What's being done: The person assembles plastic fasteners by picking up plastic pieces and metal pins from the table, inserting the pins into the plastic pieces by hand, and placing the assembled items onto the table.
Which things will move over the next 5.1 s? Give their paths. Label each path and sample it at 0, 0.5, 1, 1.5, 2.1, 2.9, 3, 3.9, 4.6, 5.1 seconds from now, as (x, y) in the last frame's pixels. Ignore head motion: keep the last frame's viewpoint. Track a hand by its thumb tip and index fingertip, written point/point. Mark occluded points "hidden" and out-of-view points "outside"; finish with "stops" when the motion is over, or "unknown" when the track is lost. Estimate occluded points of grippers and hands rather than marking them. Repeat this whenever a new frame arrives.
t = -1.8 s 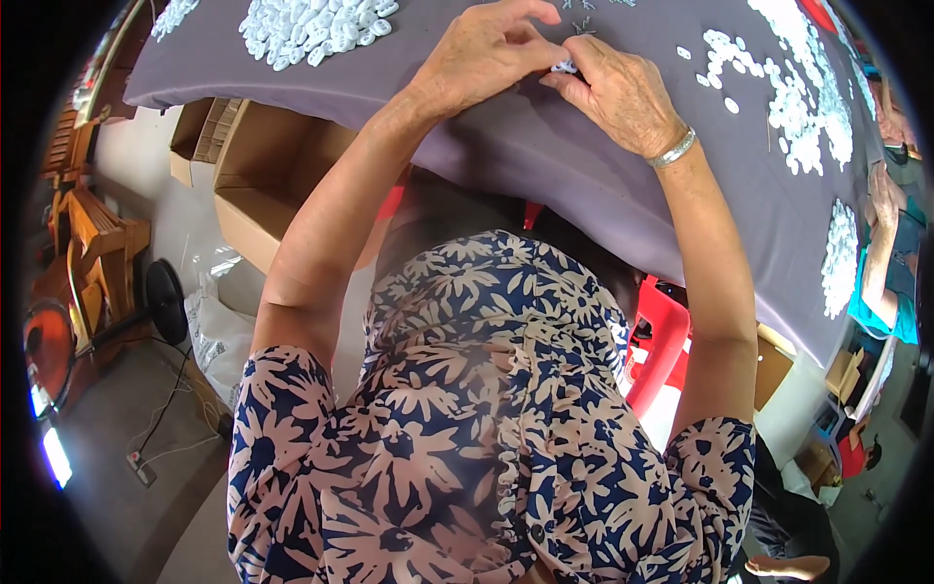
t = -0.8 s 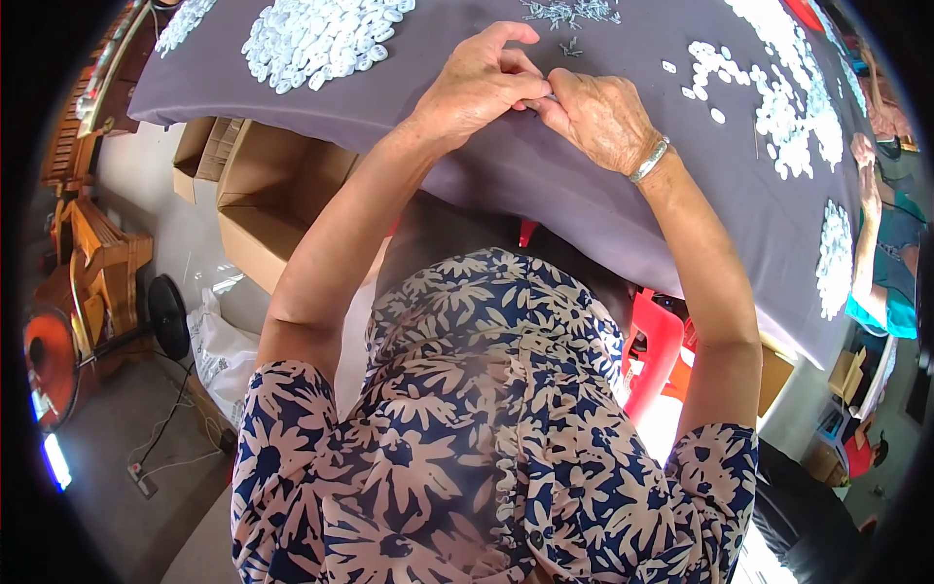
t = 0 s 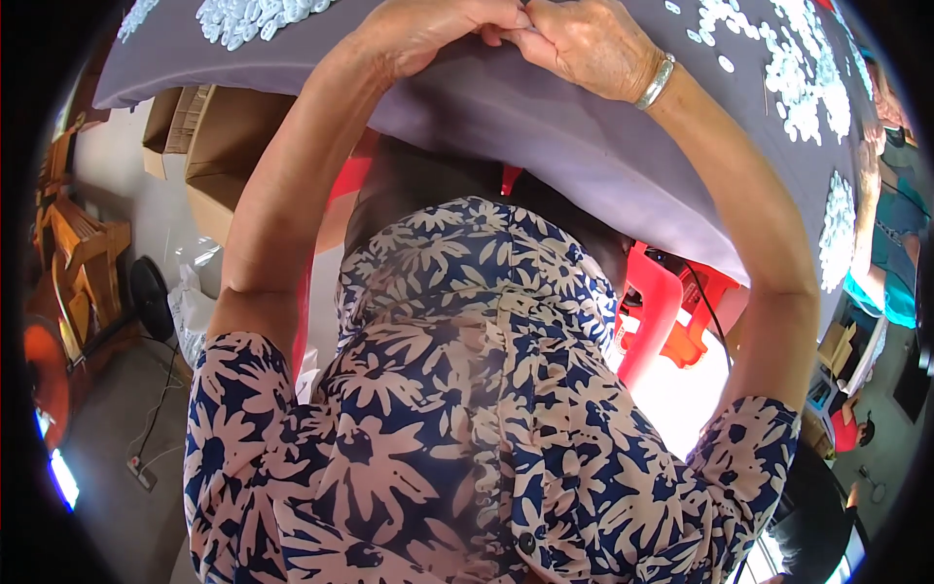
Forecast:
white oval plastic fastener: (538, 33) (540, 33) (530, 39) hidden hidden hidden hidden outside outside outside
left hand: (520, 14)/outside (525, 15)/outside (524, 20)/outside outside outside outside outside outside outside outside
right hand: (515, 35)/(551, 32) (518, 45)/(548, 28) (525, 40)/(545, 32) outside outside outside outside outside outside outside

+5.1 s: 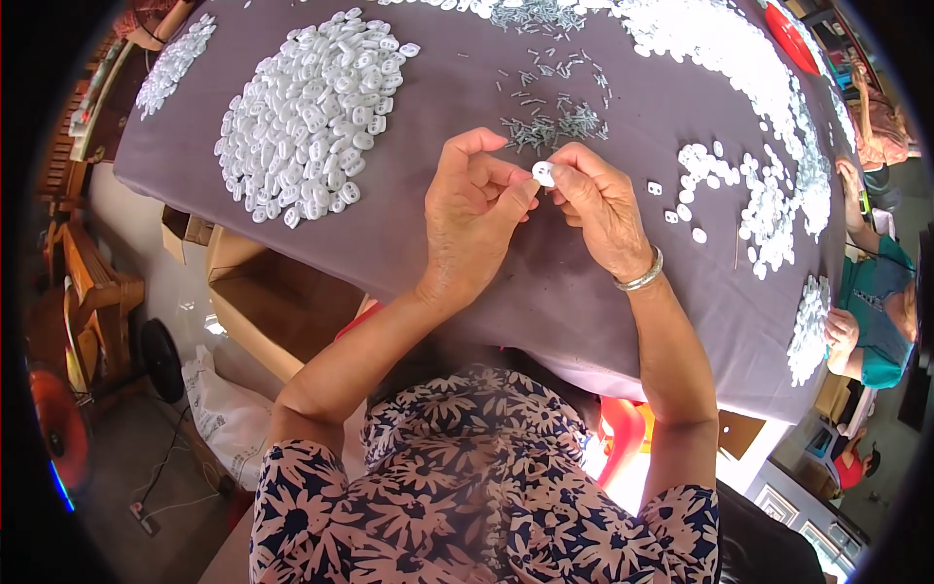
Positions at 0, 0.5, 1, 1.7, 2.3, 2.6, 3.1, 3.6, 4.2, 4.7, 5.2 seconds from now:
white oval plastic fastener: (544, 174) (522, 184) hidden hidden hidden hidden hidden hidden hidden hidden hidden
white two-hole plastic insert: (670, 216) (670, 216) (670, 216) (670, 216) (658, 211) (572, 213) (537, 231) (540, 230) (535, 228) stops
left hand: (531, 183)/(502, 140) (514, 175)/(502, 129) (366, 125)/(369, 107) (511, 225)/(514, 209) (503, 203)/(506, 191) (506, 205)/(510, 188) (531, 217)/(543, 195) (533, 208)/(535, 202) (528, 208)/(535, 199) (525, 211)/(535, 205) (520, 216)/(528, 207)
right hand: (556, 168)/(546, 180) (534, 173)/(529, 187) (691, 190)/(691, 195) (684, 212)/(693, 207) (651, 195)/(658, 195) (569, 190)/(565, 187) (549, 195)/(555, 190) (553, 194)/(542, 198) (551, 202)/(541, 202) (547, 211)/(542, 213) (540, 219)/(534, 222)

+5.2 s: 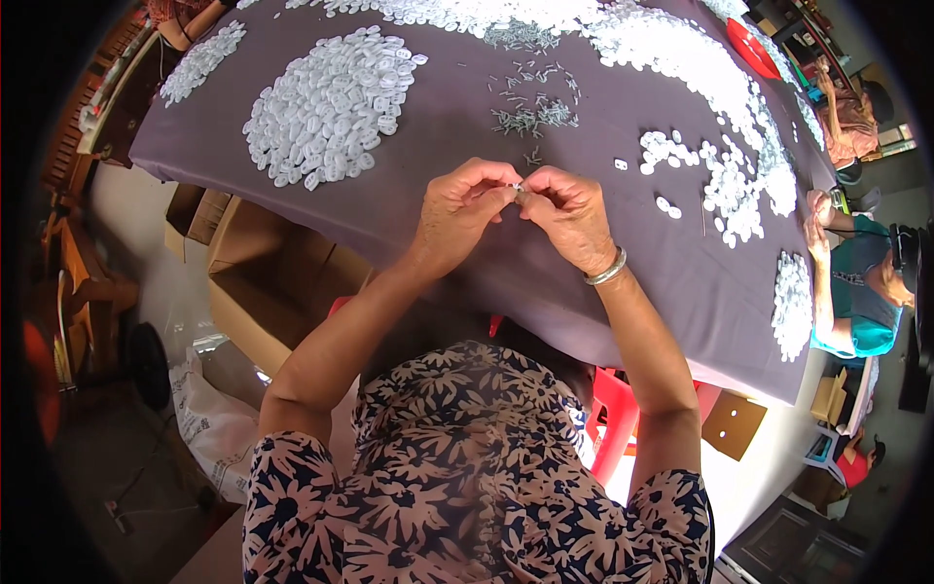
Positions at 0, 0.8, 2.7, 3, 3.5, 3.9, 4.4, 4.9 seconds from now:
white two-hole plastic insert: (518, 188) (499, 169) (524, 176) (523, 177) (506, 176) (508, 179) (511, 177) (518, 177)
white oval plastic cap: (663, 203) (663, 203) (663, 203) (663, 203) (663, 203) (662, 201) (662, 199) (600, 179)
small metal pin: hidden hidden (526, 172) (524, 175) (507, 174) (512, 173) (514, 171) (522, 170)
left hand: (509, 190)/(516, 181) (493, 172)/(500, 161) (513, 179)/(493, 135) (513, 181)/(492, 137) (508, 177)/(476, 137) (505, 181)/(491, 152) (506, 180)/(494, 152) (513, 181)/(503, 153)
right hand: (526, 197)/(521, 199) (545, 143)/(553, 142) (533, 160)/(528, 163) (528, 166)/(523, 170) (512, 160)/(513, 164) (630, 167)/(628, 164) (670, 200)/(662, 186) (602, 176)/(604, 169)

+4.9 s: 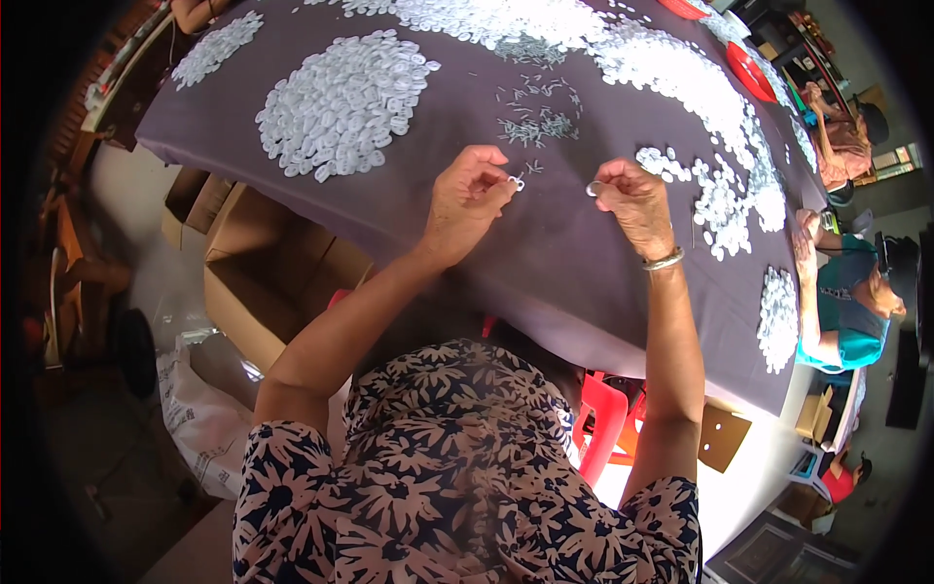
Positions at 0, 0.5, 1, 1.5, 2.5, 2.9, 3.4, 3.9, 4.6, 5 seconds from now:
white two-hole plastic insert: (517, 184) (518, 183) (520, 183) (515, 181) (520, 185) (513, 191) (513, 200) (513, 209) stops
white oval plastic cap: (594, 188) (522, 159) (519, 167) (512, 172) (518, 184) (512, 192) (512, 200) (512, 209) stops
left hand: (512, 187)/(504, 160) (511, 183)/(501, 166) (512, 183)/(502, 164) (509, 182)/(499, 158) (506, 179)/(511, 158) (510, 189)/(508, 160) (506, 195)/(523, 181) (499, 194)/(517, 184) (509, 203)/(515, 189) (510, 203)/(522, 184)
right hand: (596, 187)/(598, 180) (536, 156)/(532, 147) (532, 164)/(529, 155) (522, 173)/(517, 164) (518, 192)/(516, 171) (507, 200)/(513, 173) (501, 212)/(519, 203) (508, 210)/(518, 204) (499, 217)/(520, 201) (503, 216)/(522, 204)

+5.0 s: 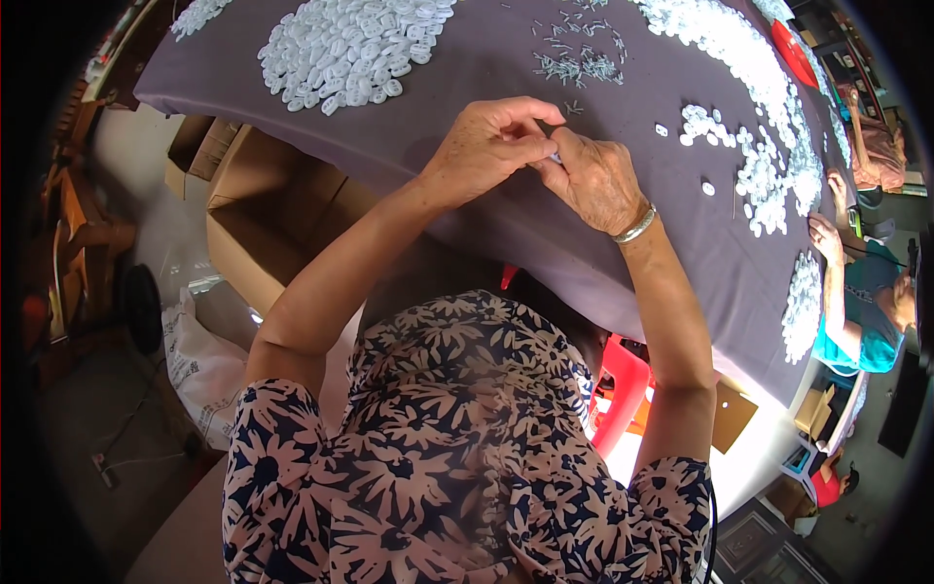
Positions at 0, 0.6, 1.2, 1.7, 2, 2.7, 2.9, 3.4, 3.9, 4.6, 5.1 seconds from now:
white two-hole plastic insert: (555, 156) (557, 157) (550, 148) (475, 67) (467, 58) (451, 39) stops
white two-hole plastic insert: (661, 130) (661, 130) (661, 130) (661, 130) (661, 130) (661, 130) (661, 130) (661, 130) (660, 137) (547, 116) (545, 120)
white oval plastic cap: (555, 156) (557, 157) (550, 148) (475, 67) (467, 58) (451, 39) stops
left hand: (549, 144)/(562, 125) (549, 150)/(567, 119) (543, 137)/(564, 106) (468, 60)/(464, 49) (395, 20)/(388, 23) (528, 82)/(504, 132) (540, 102)/(508, 137) (546, 115)/(520, 138) (557, 122)/(531, 142) (545, 127)/(542, 80) (539, 123)/(538, 89)
right hand: (538, 158)/(560, 147) (537, 162)/(564, 154) (535, 151)/(557, 149) (662, 100)/(634, 140) (710, 98)/(690, 147) (733, 181)/(728, 187) (717, 169)/(716, 168) (666, 126)/(671, 120) (657, 130)/(659, 135) (560, 114)/(554, 111) (556, 121)/(553, 122)

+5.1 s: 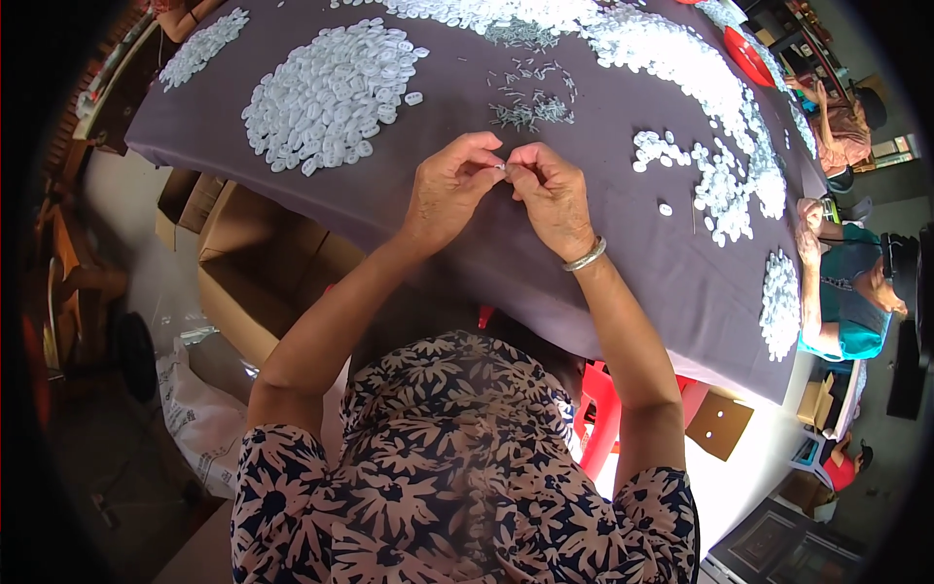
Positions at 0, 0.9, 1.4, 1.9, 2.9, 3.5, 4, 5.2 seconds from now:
white oval plastic cap: (665, 209) (665, 209) (665, 209) (665, 209) (665, 209) (665, 209) (665, 210) (647, 199)
small metal pin: hidden (538, 148) (551, 147) (513, 155) (500, 157) (509, 158) (502, 157) (515, 158)
left hand: (498, 170)/(496, 138) (490, 163)/(483, 132) (499, 168)/(492, 139) (499, 169)/(489, 144) (494, 161)/(479, 140) (499, 165)/(495, 161) (494, 164)/(479, 140) (505, 164)/(498, 162)
right hand: (514, 166)/(511, 167) (547, 148)/(545, 142) (557, 142)/(555, 144) (523, 147)/(515, 147) (505, 148)/(503, 146) (625, 135)/(615, 133) (672, 212)/(668, 200) (649, 195)/(654, 194)

